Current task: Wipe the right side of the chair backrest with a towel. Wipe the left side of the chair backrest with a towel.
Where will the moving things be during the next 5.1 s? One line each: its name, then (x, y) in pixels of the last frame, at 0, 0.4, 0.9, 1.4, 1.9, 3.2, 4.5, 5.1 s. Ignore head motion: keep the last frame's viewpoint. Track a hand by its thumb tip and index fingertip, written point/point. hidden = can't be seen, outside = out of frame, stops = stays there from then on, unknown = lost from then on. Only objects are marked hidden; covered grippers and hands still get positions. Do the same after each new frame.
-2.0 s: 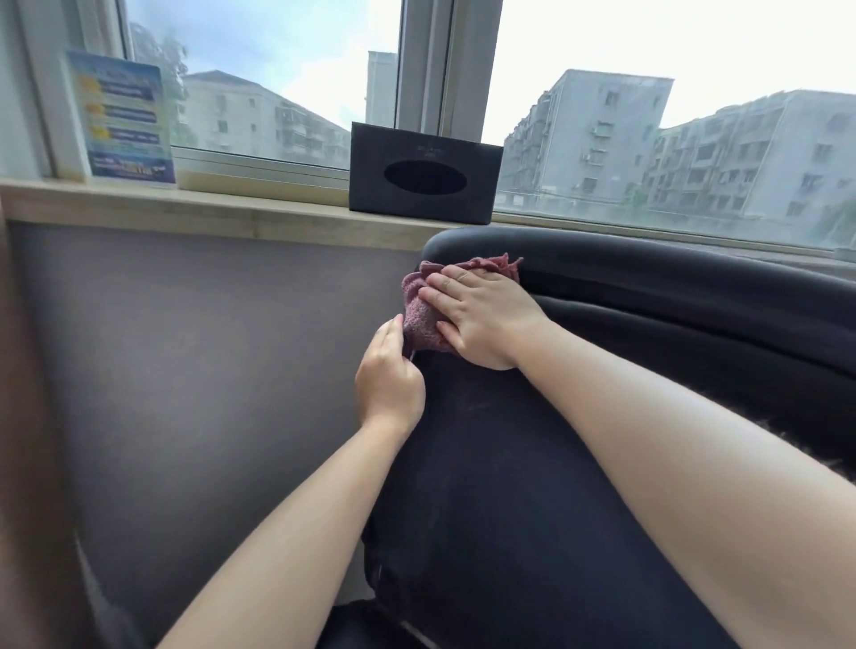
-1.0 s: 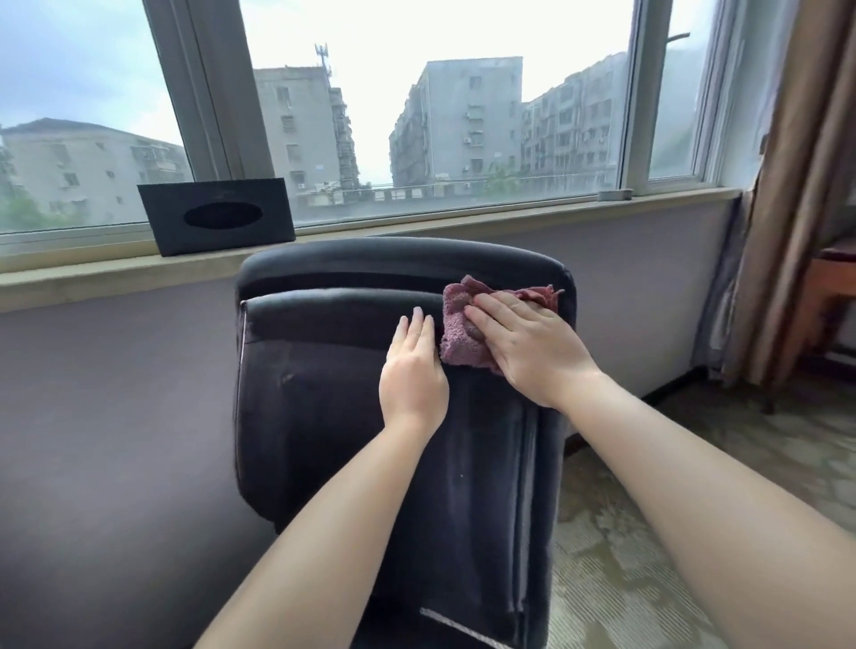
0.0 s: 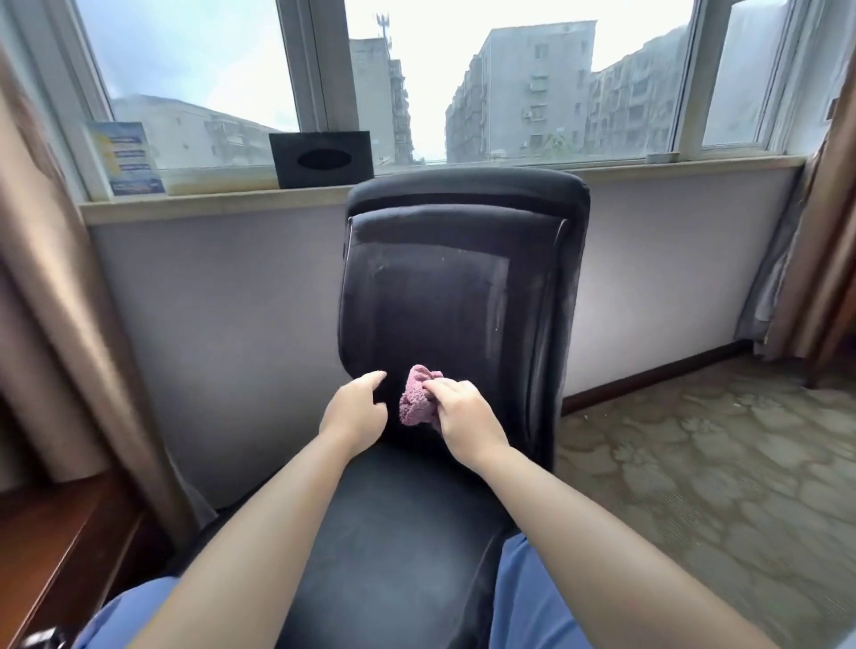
pink towel: (419, 396) (366, 464) (361, 528) (369, 525) (375, 514) (239, 448) (73, 331) outside
black leather swivel chair: (448, 381) (448, 381) (407, 455) (398, 466) (367, 458) (256, 462) (189, 438) (155, 481)
left hand: (374, 403)/(380, 367) (324, 498)/(321, 442) (351, 615)/(338, 533) (378, 593)/(342, 527) (414, 565)/(354, 525) (190, 485)/(209, 465) outside outside
right hand: (436, 408)/(424, 379) (388, 468)/(373, 449) (370, 548)/(369, 529) (384, 541)/(376, 521) (392, 515)/(379, 506) (268, 454)/(246, 427) (107, 333)/(75, 295) outside/(18, 339)

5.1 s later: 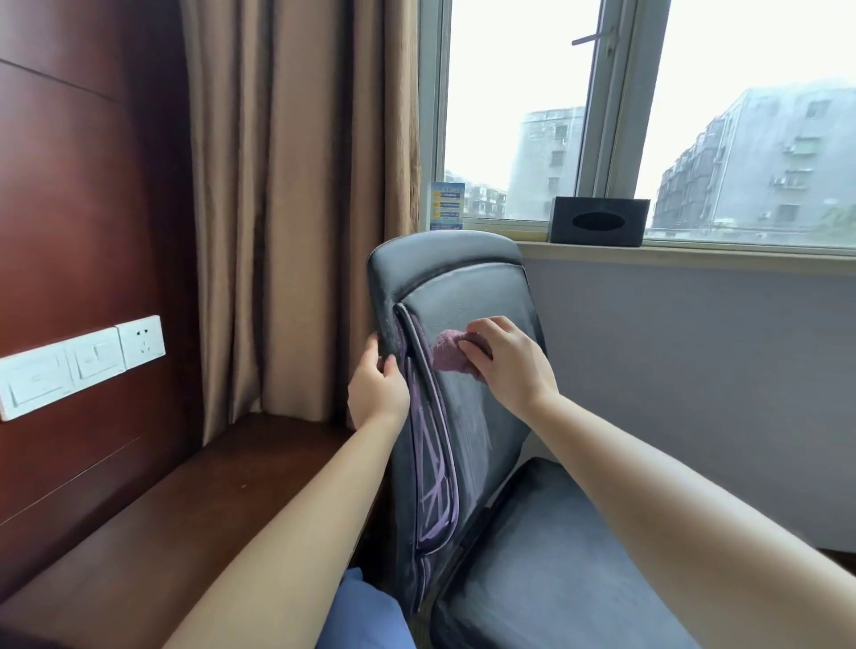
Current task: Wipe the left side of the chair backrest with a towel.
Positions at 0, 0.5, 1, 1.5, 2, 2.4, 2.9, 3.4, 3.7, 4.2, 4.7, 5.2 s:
pink towel: (455, 352) (494, 418) (544, 485) (552, 510) (562, 570) (559, 574) (553, 561) (545, 544) (549, 546) (549, 527) (470, 368) (424, 321)
black leather swivel chair: (488, 455) (517, 469) (517, 469) (517, 469) (517, 469) (517, 469) (517, 469) (517, 469) (517, 469) (517, 469) (517, 469) (482, 421)
left hand: (387, 355)/(371, 331) (461, 448)/(476, 460) (520, 460)/(527, 453) (539, 476)/(548, 481) (550, 589)/(550, 579) (547, 585)/(546, 584) (532, 564)/(531, 559) (529, 552)/(526, 525) (544, 552)/(545, 544) (513, 517)/(519, 485) (392, 375)/(414, 348) (388, 331)/(367, 288)
right hand: (465, 338)/(469, 328) (499, 416)/(502, 395) (552, 463)/(547, 467) (580, 508)/(572, 496) (601, 591)/(584, 588) (579, 601)/(576, 601) (565, 554)/(576, 566) (560, 533)/(566, 540) (558, 547)/(546, 540) (525, 510)/(515, 500) (452, 344)/(451, 332) (415, 298)/(409, 292)

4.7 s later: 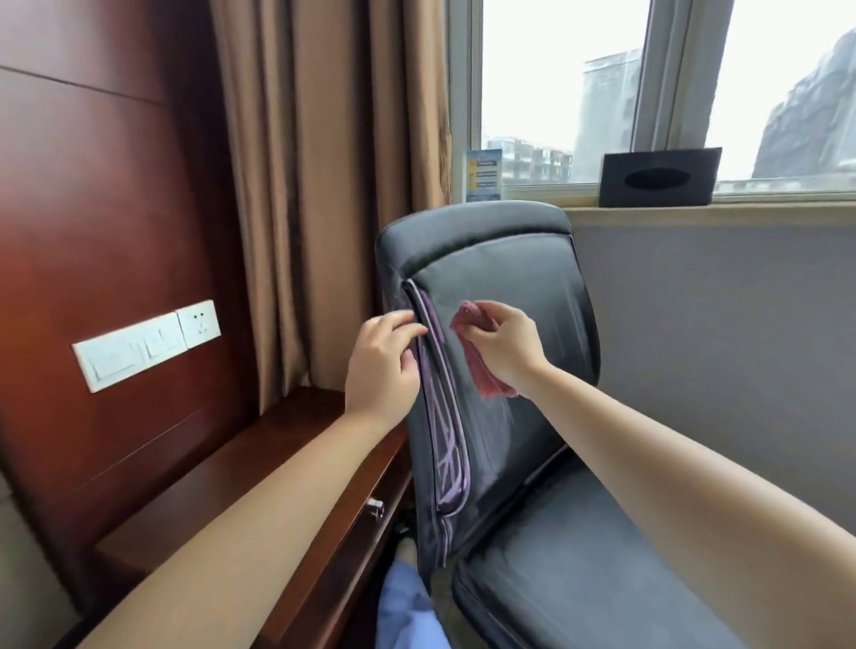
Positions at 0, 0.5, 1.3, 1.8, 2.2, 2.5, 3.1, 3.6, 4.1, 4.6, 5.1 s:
pink towel: (477, 348) (433, 300) (419, 298) (402, 321) (399, 323) (395, 306) (403, 333) (405, 313) (391, 285) (409, 297) (430, 314)
black leather swivel chair: (515, 435) (504, 401) (503, 421) stops
left hand: (395, 355)/(417, 328) (396, 312)/(377, 268) (387, 331)/(380, 278) (373, 319)/(379, 291) (365, 311)/(384, 298) (367, 309)/(385, 299) (361, 308)/(382, 295) (362, 309)/(386, 295) (364, 315)/(388, 297) (369, 315)/(389, 297) (375, 317)/(388, 299)
right hand: (457, 324)/(458, 311) (422, 277)/(418, 271) (415, 291)/(411, 276) (410, 314)/(398, 316) (408, 319)/(398, 318) (410, 300)/(395, 301) (415, 324)/(402, 325) (409, 304)/(398, 306) (411, 289)/(394, 275) (430, 303)/(410, 291) (440, 317)/(423, 300)

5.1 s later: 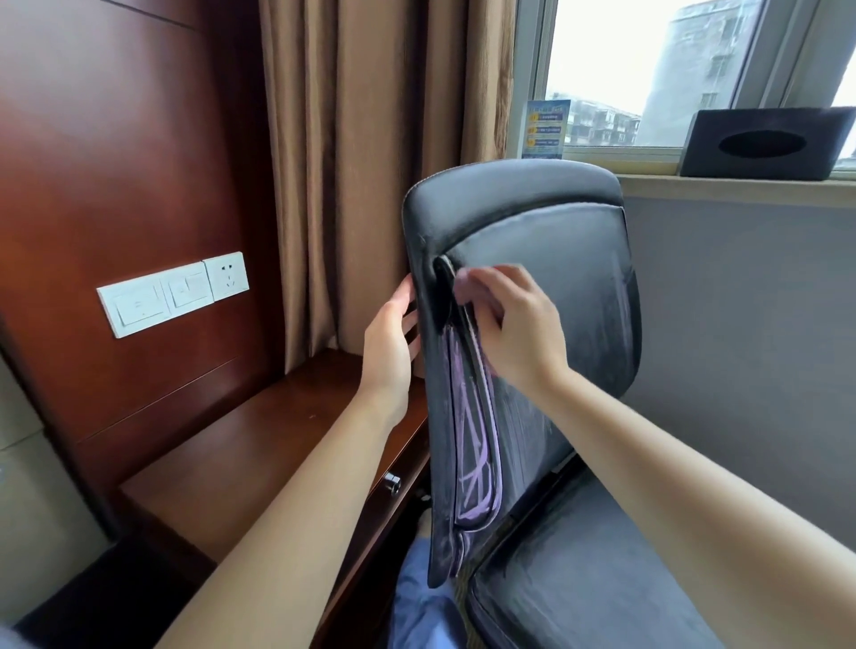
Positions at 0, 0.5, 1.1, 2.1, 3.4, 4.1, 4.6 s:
pink towel: (471, 290) (480, 318) (467, 332) (472, 345) (443, 343) (442, 363) (441, 360)
black leather swivel chair: (538, 415) (539, 419) (536, 419) (532, 440) (530, 424) stops
left hand: (406, 289)/(422, 268) (412, 313)/(422, 287) (397, 319)/(425, 298) (396, 360)/(432, 338) (386, 357)/(430, 343) stops
right hand: (483, 295)/(464, 274) (486, 320)/(479, 296) (471, 337)/(471, 319) (475, 354)/(473, 326) (471, 351)/(462, 336) (471, 374)/(459, 360) (472, 366)/(457, 357)

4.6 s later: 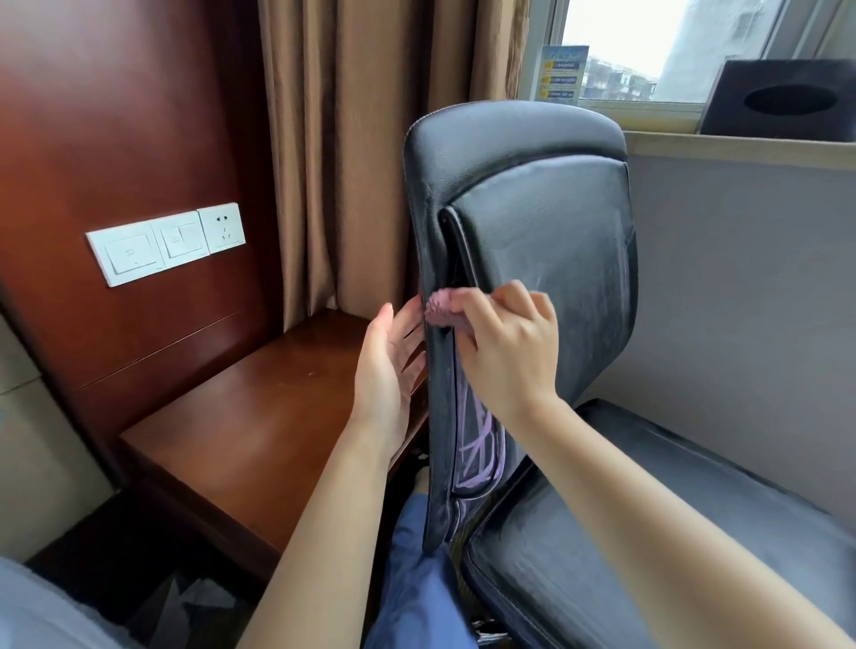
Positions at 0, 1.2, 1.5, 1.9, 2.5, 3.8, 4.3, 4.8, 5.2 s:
pink towel: (444, 309) (443, 314) (441, 348) (442, 336) (441, 328) (442, 318) (454, 322) (441, 369) (442, 387)
left hand: (390, 306)/(434, 293) (388, 306)/(435, 292) (384, 310)/(435, 295) (387, 309)/(433, 297) (389, 308)/(434, 295) (392, 309)/(436, 298) (392, 315)/(434, 303) (406, 334)/(443, 319) (401, 331)/(438, 319)
right hand: (476, 316)/(460, 305) (474, 324)/(465, 317) (477, 358)/(462, 353) (472, 337)/(459, 337) (466, 328)/(459, 328) (466, 324)/(460, 322) (474, 322)/(461, 316) (472, 375)/(456, 362) (477, 387)/(456, 387)

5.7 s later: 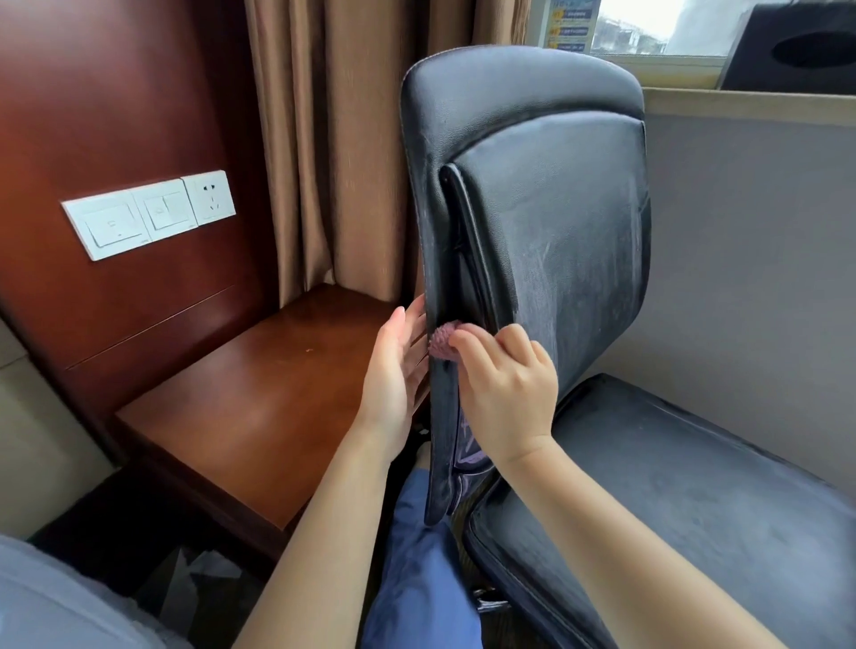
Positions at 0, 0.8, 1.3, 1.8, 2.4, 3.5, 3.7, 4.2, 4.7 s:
pink towel: (445, 341) (493, 375) (496, 397) (497, 405) (481, 375) (524, 401) (519, 417) (511, 411) (488, 412)
black leather swivel chair: (539, 341) (549, 347) (546, 349) (548, 351) (549, 349) (555, 390) (557, 394) (551, 383) (544, 379)
left hand: (405, 310)/(447, 292) (427, 314)/(470, 295) (426, 313)/(458, 290) (426, 315)/(457, 290) (429, 314)/(467, 299) (409, 364)/(444, 335) (411, 362)/(447, 336) (413, 356)/(447, 331) (405, 361)/(445, 338)
right hand: (486, 341)/(461, 344) (501, 371)/(505, 353) (506, 390)/(509, 375) (499, 398)/(502, 384) (486, 370)/(487, 358) (523, 402)/(530, 379) (526, 422)/(530, 399) (519, 420)/(521, 389) (503, 416)/(493, 393)

